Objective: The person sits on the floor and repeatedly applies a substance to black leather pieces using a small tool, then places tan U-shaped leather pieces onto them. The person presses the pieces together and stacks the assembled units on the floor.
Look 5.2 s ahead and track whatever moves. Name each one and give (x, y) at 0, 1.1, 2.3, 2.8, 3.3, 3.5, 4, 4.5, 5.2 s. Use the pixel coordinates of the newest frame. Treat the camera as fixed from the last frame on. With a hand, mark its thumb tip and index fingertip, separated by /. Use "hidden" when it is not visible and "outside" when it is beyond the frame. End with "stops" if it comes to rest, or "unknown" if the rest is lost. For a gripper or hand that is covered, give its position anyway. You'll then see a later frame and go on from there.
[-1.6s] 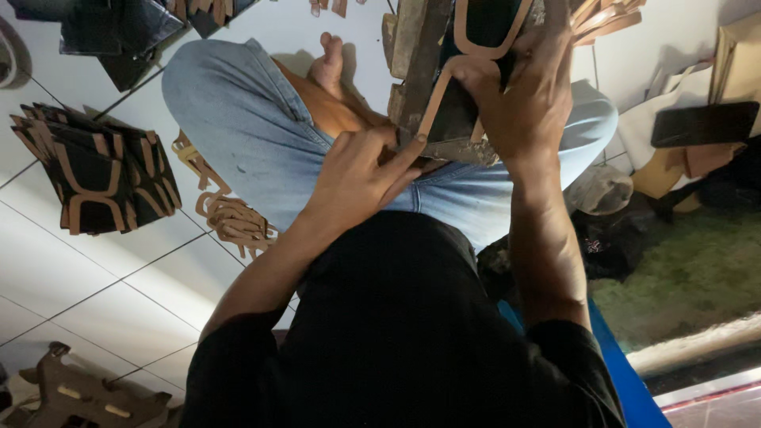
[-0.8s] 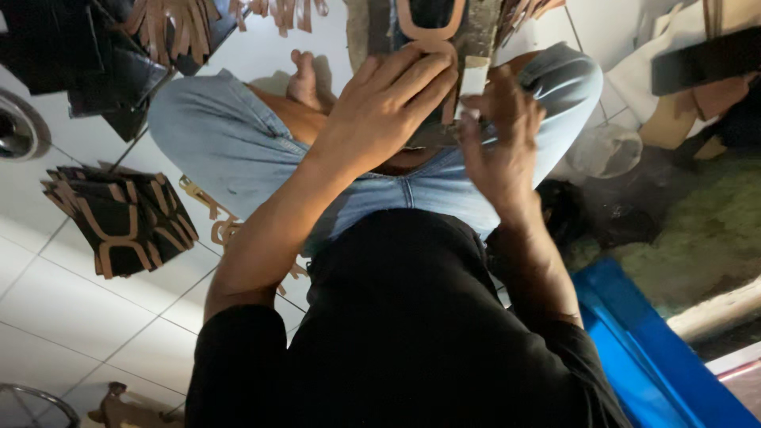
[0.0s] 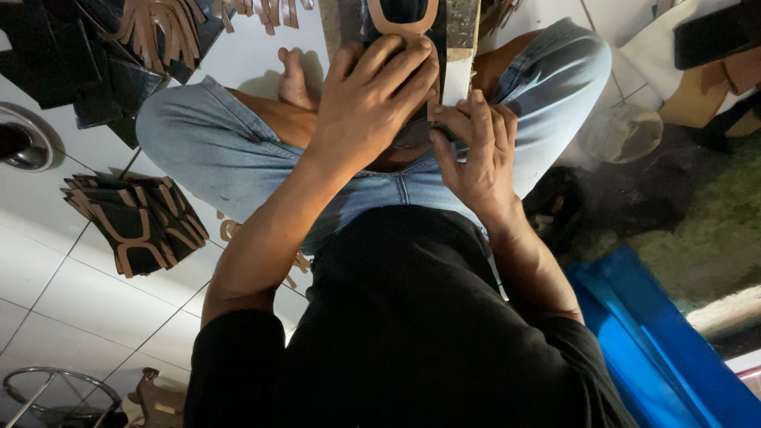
black leather piece with two tan U-shaped trims: (402, 36) (401, 36) (147, 223) (144, 229) stops
black leather piece with traced outlines: hidden hidden hidden hidden hidden (93, 138) (229, 134) (306, 126) (330, 157)
left hand: (419, 89)/(431, 58) (368, 95)/(357, 62) (122, 247)/(110, 234) (106, 74)/(86, 76) unknown
right hand: (436, 130)/(477, 91) (439, 99)/(492, 37) (372, 174)/(398, 112) (418, 155)/(439, 105) (456, 135)/(484, 84) (472, 93)/(504, 39) outside outside (427, 105)/(394, 75)

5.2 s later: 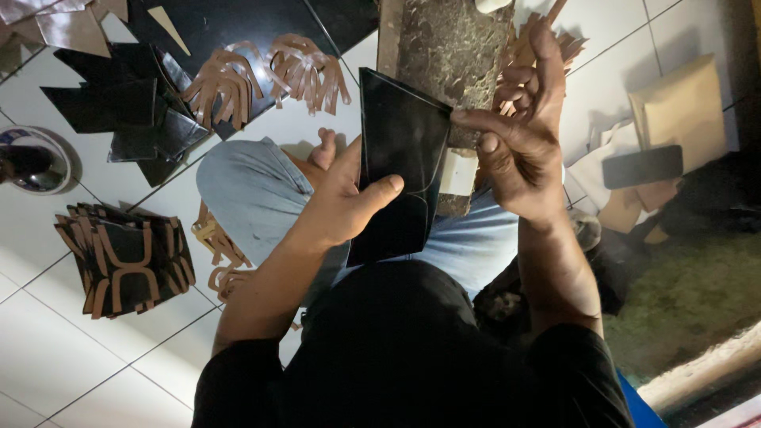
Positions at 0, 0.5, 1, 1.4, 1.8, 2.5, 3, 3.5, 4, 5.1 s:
black leather piece with traced outlines: (400, 176) (405, 175) (406, 169) (408, 164) (377, 142) (367, 129) (387, 117) (409, 132) (409, 127) (423, 173)
left hand: (399, 182)/(404, 132) (404, 186)/(412, 143) (407, 179)/(415, 133) (402, 179)/(409, 124) (368, 165)/(356, 110) (376, 179)/(353, 110) (387, 172)/(377, 100) (401, 193)/(391, 107) (402, 186)/(390, 106) (330, 194)/(361, 139)
right hand: (484, 140)/(460, 125) (469, 168)/(452, 154) (448, 193)/(440, 180) (435, 206)/(427, 190) (540, 73)/(526, 56) (537, 21)/(523, 10) (523, 122)/(501, 112) (470, 163)/(445, 154) (463, 192)/(444, 185) (484, 126)/(530, 46)

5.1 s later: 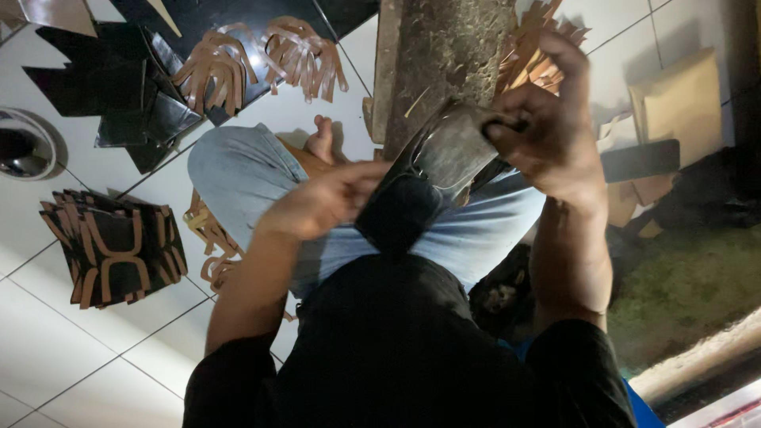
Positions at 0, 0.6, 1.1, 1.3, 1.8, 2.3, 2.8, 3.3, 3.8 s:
black leather piece with traced outlines: (430, 176) (396, 155) (396, 147) (403, 150) (418, 161) (420, 158) (429, 152) (420, 147) (407, 139)
left hand: (333, 196)/(366, 139) (386, 187)/(384, 124) (387, 180)/(384, 115) (392, 187)/(388, 118) (399, 210)/(403, 135) (406, 209)/(404, 129) (414, 209)/(411, 130) (405, 198)/(394, 115) (401, 178)/(389, 107)
right hand: (494, 127)/(548, 45) outside (544, 3)/outside (577, 17)/(542, 3) (523, 98)/(482, 88) (493, 166)/(460, 149) (461, 189)/(443, 167) (470, 200)/(449, 178) (468, 232)/(443, 211)

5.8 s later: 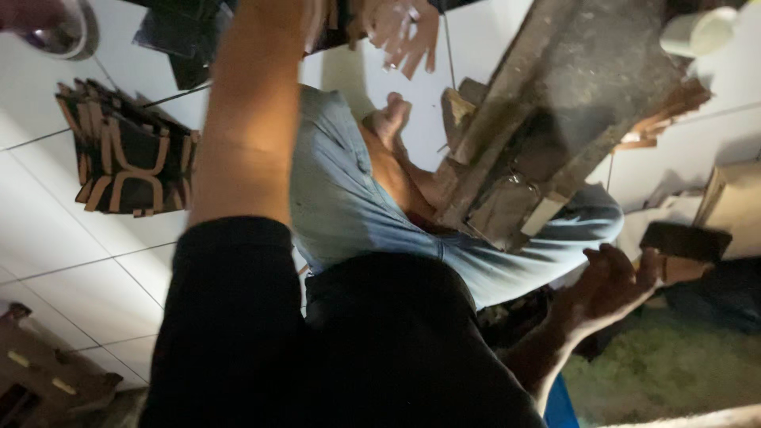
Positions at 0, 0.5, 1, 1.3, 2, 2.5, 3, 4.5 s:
tan U-shaped leather piece: hidden hidden (314, 13) (399, 50) (554, 190) (551, 161) stops
right hand: (605, 259)/(645, 256) (590, 237)/(626, 232) (604, 255)/(643, 245) (573, 244)/(623, 224) (572, 209)/(666, 192) (562, 170)/(666, 170) (554, 168)/(666, 168) (566, 146)/(630, 120)

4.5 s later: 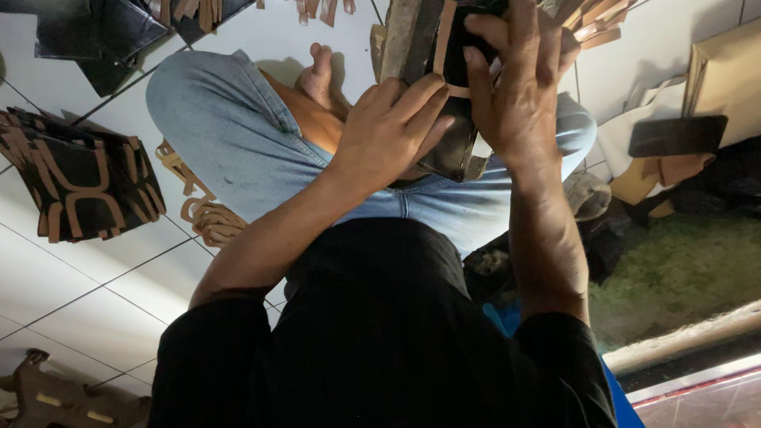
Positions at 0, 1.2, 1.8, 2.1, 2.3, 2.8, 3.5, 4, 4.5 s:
left hand: (449, 124)/(440, 89) (468, 130)/(470, 85) (473, 124)/(472, 85) (480, 123)/(461, 101) (485, 124)/(463, 103) (482, 122)/(465, 100) (435, 84)/(442, 65) (450, 81)/(444, 61) (449, 76)/(443, 56)
right hand: (472, 50)/outside (524, 20)/(547, 20) (525, 8)/(525, 28) (521, 1)/(534, 23) (521, 10)/(531, 24) (532, 32)/(582, 5) (484, 75)/(577, 29) (477, 80)/(571, 28) (479, 75)/(576, 12)

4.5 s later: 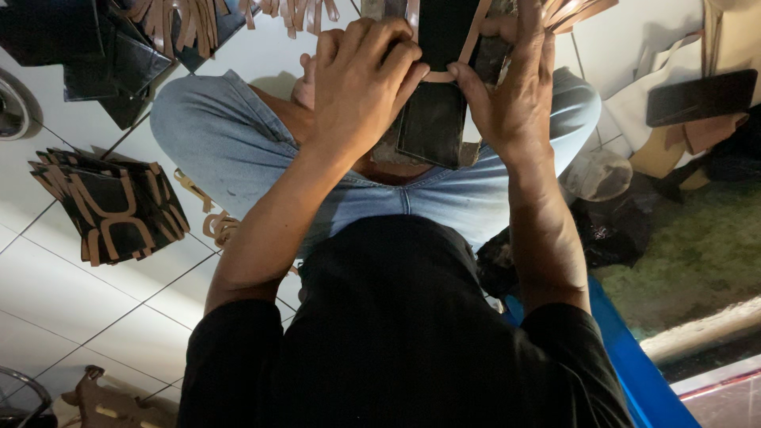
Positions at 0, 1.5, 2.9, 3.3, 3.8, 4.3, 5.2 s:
tan U-shaped leather piece: (441, 62) (439, 55) (429, 24) stops
tan U-shaped leather piece: hidden hidden hidden hidden (182, 180) (142, 194) (438, 104)
left hand: (421, 70)/(412, 51) (449, 109)/(434, 96) (102, 182)/(128, 191) (160, 243)/(165, 247) (184, 185)/(174, 177) (134, 197)/(140, 198) (415, 104)/(407, 67)
right hand: (452, 66)/outside (496, 4)/outside (525, 133)/(580, 72) (585, 78)/(615, 54) (574, 94)/(620, 58) (552, 124)/(596, 93) (459, 108)/(514, 56)

